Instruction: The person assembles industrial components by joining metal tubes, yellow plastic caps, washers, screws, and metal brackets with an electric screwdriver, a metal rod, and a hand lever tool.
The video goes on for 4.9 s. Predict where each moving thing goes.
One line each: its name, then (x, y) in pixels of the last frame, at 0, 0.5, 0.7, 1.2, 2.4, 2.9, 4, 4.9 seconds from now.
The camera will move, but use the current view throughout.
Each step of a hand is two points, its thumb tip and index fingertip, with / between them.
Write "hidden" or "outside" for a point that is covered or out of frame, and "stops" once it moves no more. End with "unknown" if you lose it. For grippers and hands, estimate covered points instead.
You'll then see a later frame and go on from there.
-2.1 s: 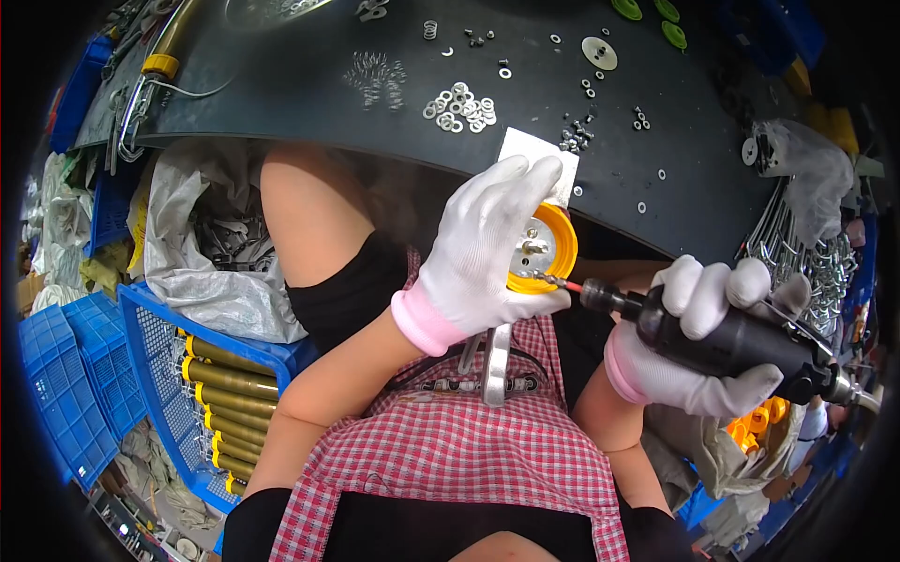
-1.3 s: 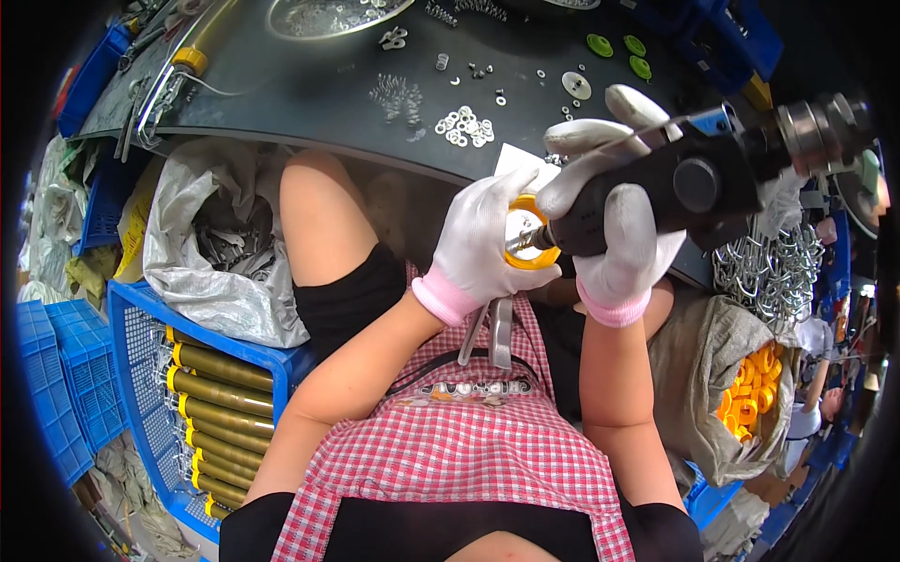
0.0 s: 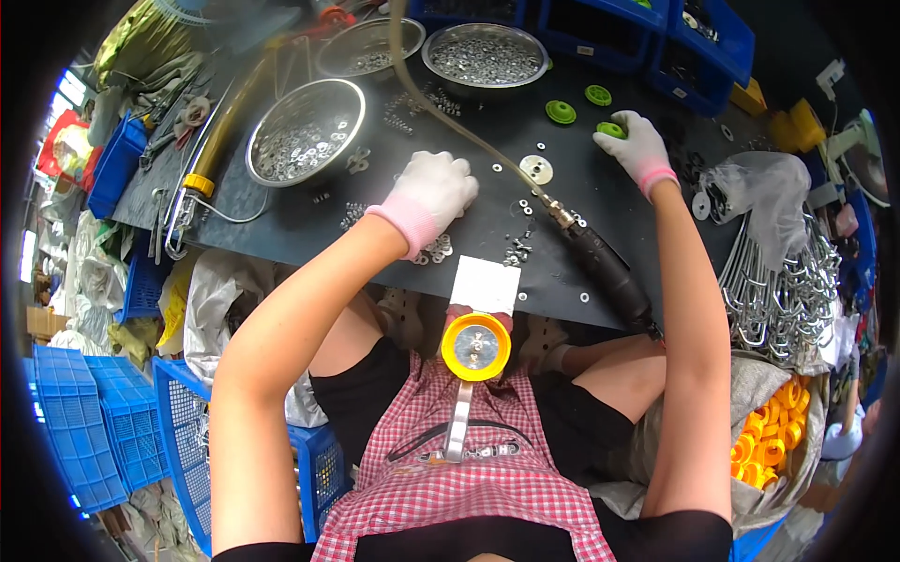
black powered screwdriver: (607, 274) (607, 274) (607, 274) (607, 274) (607, 274) (629, 226) (634, 259) (634, 259)
caulking gun frame with yellow collar and rod: (475, 348) (475, 348) (475, 348) (475, 348) (478, 363) (476, 373) (467, 366) (465, 366)
green plunger disc: (610, 131) (577, 306) (555, 325) (554, 334) (476, 346) (477, 350) (464, 345) (462, 347)
left hand: (446, 205)/(446, 198) (449, 208)/(445, 201) (436, 212)/(432, 208) (464, 339)/(469, 329) (488, 366)/(493, 327) (493, 377)/(497, 332) (506, 362)/(494, 319) (506, 363)/(490, 321)
right hand: (599, 136)/(616, 119) (560, 326)/(582, 275) (540, 346)/(561, 292) (545, 353)/(557, 305) (540, 275)/(541, 261) (617, 227)/(637, 202) (495, 352)/(498, 338) (495, 351)/(484, 338)

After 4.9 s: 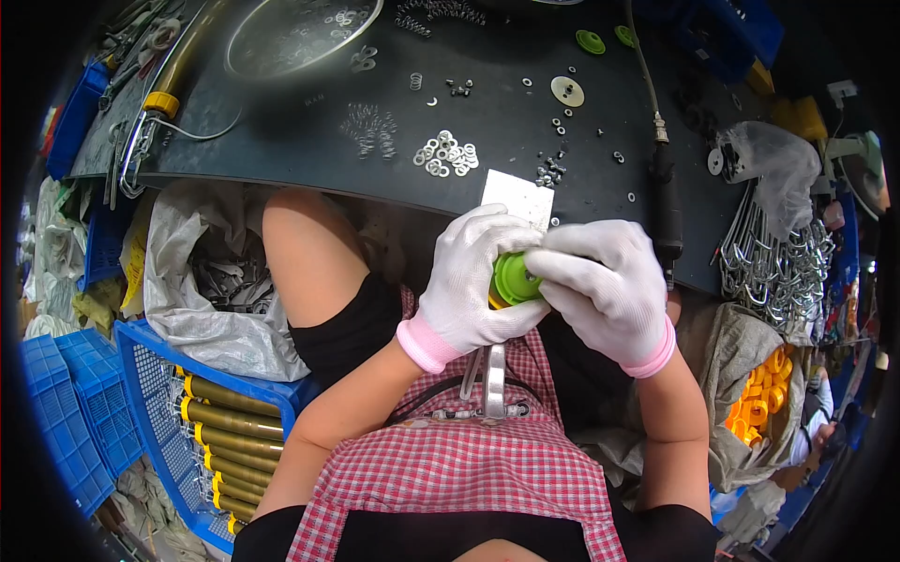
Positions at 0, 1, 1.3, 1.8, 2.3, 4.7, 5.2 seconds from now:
caulking gun frame with yellow collar and rod: (501, 301) (504, 298) (493, 280) (564, 397) (734, 561) (404, 179) (423, 191)
green plunger disc: (517, 277) (523, 276) (512, 275) (599, 419) hidden (821, 127) (797, 145)
left hand: (548, 299)/(537, 247) (547, 308)/(503, 184) (535, 278)/(484, 177) (319, 251)/(287, 181) (324, 267)/(321, 255) (359, 247)/(358, 193) (372, 233)/(384, 174)
right hand: (541, 284)/(537, 267) (535, 299)/(517, 236) (503, 290)/(506, 250) (588, 410)/(591, 407) (784, 510)/(807, 499) (688, 416)/(694, 410) (641, 450)/(641, 448)

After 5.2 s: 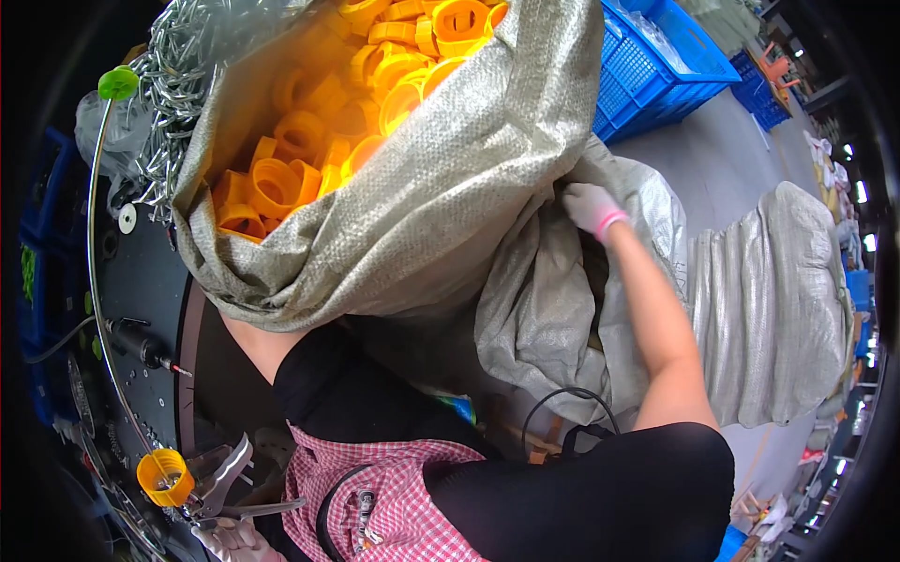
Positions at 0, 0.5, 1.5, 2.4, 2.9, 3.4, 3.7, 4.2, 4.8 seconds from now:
caulking gun frame with yellow collar and rod: (190, 492) (179, 485) (200, 458) (205, 540) (211, 532) (207, 525) (232, 552) outside outside
green plunger disc: (118, 84) (107, 100) (142, 62) hidden hidden hidden hidden hidden hidden
olive-gold metal tube: hidden hidden (669, 218) (97, 476) (122, 495) (122, 387) (113, 366) (136, 431) (194, 421)
yellow plastic end cap: hidden hidden hidden hidden hidden hidden hidden outside (57, 366)
left hand: (211, 525)/(183, 511) (216, 517)/(180, 507) (207, 504)/(188, 480) outside/(223, 551) (221, 553)/(234, 558) (225, 547)/(209, 542) (226, 537)/(177, 531) (245, 558)/(208, 557) outside/(226, 561)
right hand: (569, 199)/(570, 194) (579, 186)/(595, 151) (709, 196)/(720, 152) unknown

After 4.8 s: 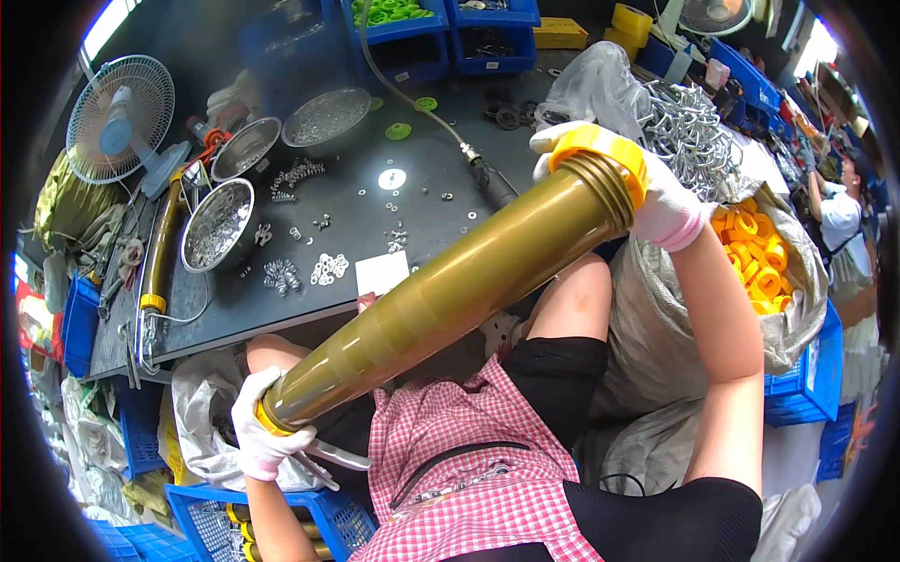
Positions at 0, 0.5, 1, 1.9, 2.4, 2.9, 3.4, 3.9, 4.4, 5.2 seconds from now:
caulking gun frame with yellow collar and rod: (274, 424) (242, 436) (240, 419) (253, 413) (268, 426) outside outside outside hidden hidden
olive-gold metal tube: (457, 288) (408, 323) (395, 326) (373, 344) (364, 352) (228, 538) outside outside hidden hidden
yellow plastic end cap: (605, 157) (577, 215) (547, 227) (579, 218) (581, 224) (347, 522) outside outside hidden hidden
left hand: (311, 427)/(274, 376) (275, 453)/(262, 395) (270, 443)/(265, 386) (284, 425)/(277, 363) (290, 429)/(257, 369) (211, 553)/(192, 546) outside outside (247, 422)/(245, 414) (262, 439)/(257, 431)
right hand: (575, 190)/(543, 140) (585, 267)/(552, 194) (581, 263)/(514, 165) (606, 242)/(547, 178) (601, 195)/(545, 210) (336, 519)/(304, 522) (331, 445)/(296, 465) (326, 470)/(305, 485) (385, 437)/(356, 443) (443, 391)/(424, 390)

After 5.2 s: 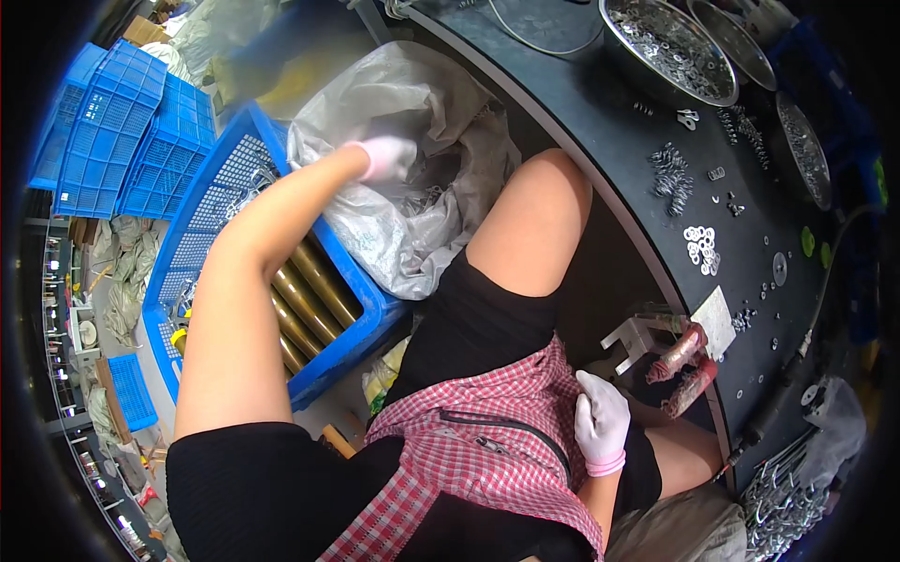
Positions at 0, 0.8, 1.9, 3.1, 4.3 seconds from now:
bare metal caulking gun handle: hidden (637, 321) (534, 317) (723, 328) (676, 318)
left hand: (401, 177)/(406, 166) (585, 431)/(596, 317) (510, 293)/(559, 282) (687, 355)/(705, 332) (652, 349)/(678, 336)
right hand: (585, 397)/(581, 379) (599, 375)/(640, 346) (722, 179)/(727, 167) (712, 379)/(718, 363) (804, 404)/(802, 386)

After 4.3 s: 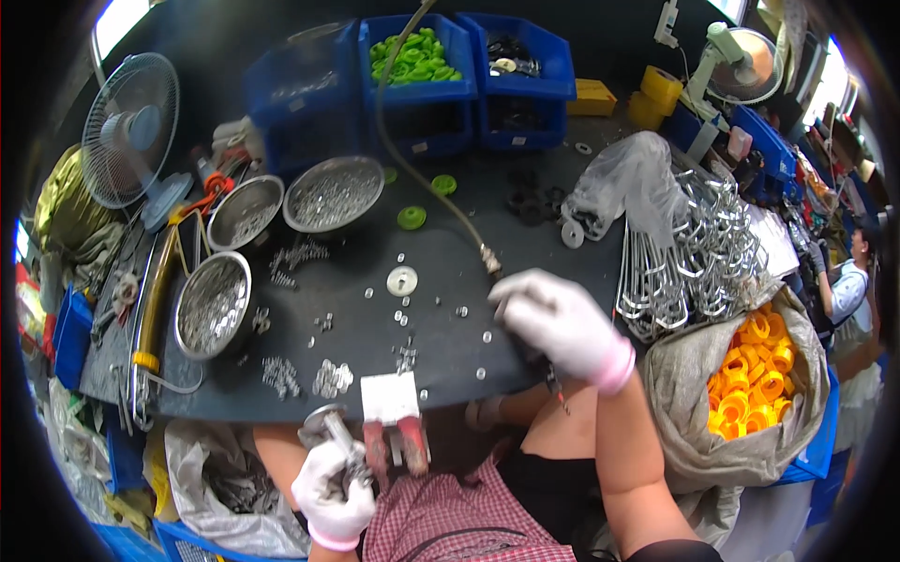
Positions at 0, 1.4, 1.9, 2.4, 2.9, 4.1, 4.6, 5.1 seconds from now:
bare metal caulking gun handle: (340, 447) (262, 378) (266, 375) (263, 386) (247, 399) (256, 421) (240, 397) (266, 402)
handful of flat metal brackets: hidden hidden hidden (516, 112) (554, 158) (568, 295) stops
left hand: (355, 472)/(353, 451) (272, 397)/(262, 382) (285, 400)/(272, 375) (269, 408)/(263, 389) (257, 427)/(248, 400) (264, 443)/(257, 425) (254, 431)/(241, 393) (273, 436)/(270, 405)
right hand: (509, 310)/(498, 302) (506, 122)/(518, 99) (519, 111)/(517, 99) (521, 116)/(513, 108) (576, 164)/(557, 150) (562, 168)/(568, 167) (553, 182)/(559, 179) (512, 249)/(506, 239)

